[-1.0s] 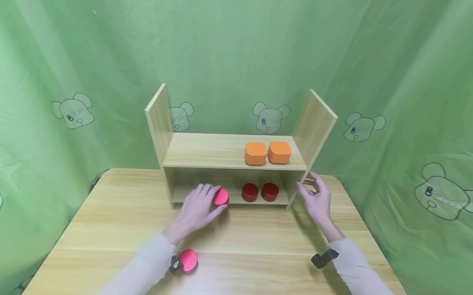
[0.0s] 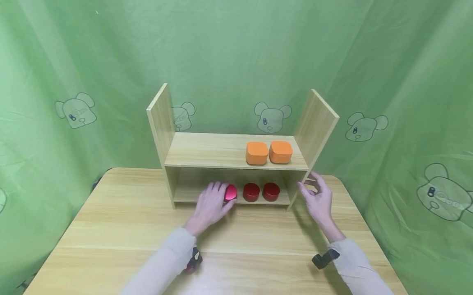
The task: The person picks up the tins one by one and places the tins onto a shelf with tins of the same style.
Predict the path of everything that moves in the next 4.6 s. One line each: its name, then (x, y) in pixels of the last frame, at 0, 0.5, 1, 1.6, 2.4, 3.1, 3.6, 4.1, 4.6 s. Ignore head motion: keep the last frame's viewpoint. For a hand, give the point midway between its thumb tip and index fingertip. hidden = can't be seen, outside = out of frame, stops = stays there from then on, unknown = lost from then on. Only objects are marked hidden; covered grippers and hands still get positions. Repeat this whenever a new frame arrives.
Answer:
left hand: (244, 192) (246, 191) (247, 191) (245, 190) (235, 192) (220, 215) (213, 236) (210, 251) (207, 259)

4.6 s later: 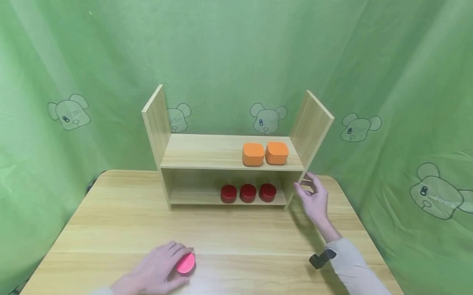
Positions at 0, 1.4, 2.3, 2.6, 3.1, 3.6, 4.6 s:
round red tin: (185, 264) (194, 237) (203, 216) (202, 207) (204, 198) (207, 193) (207, 193)
left hand: (204, 261) (212, 234) (219, 213) (219, 205) (220, 195) (222, 191) (223, 190)

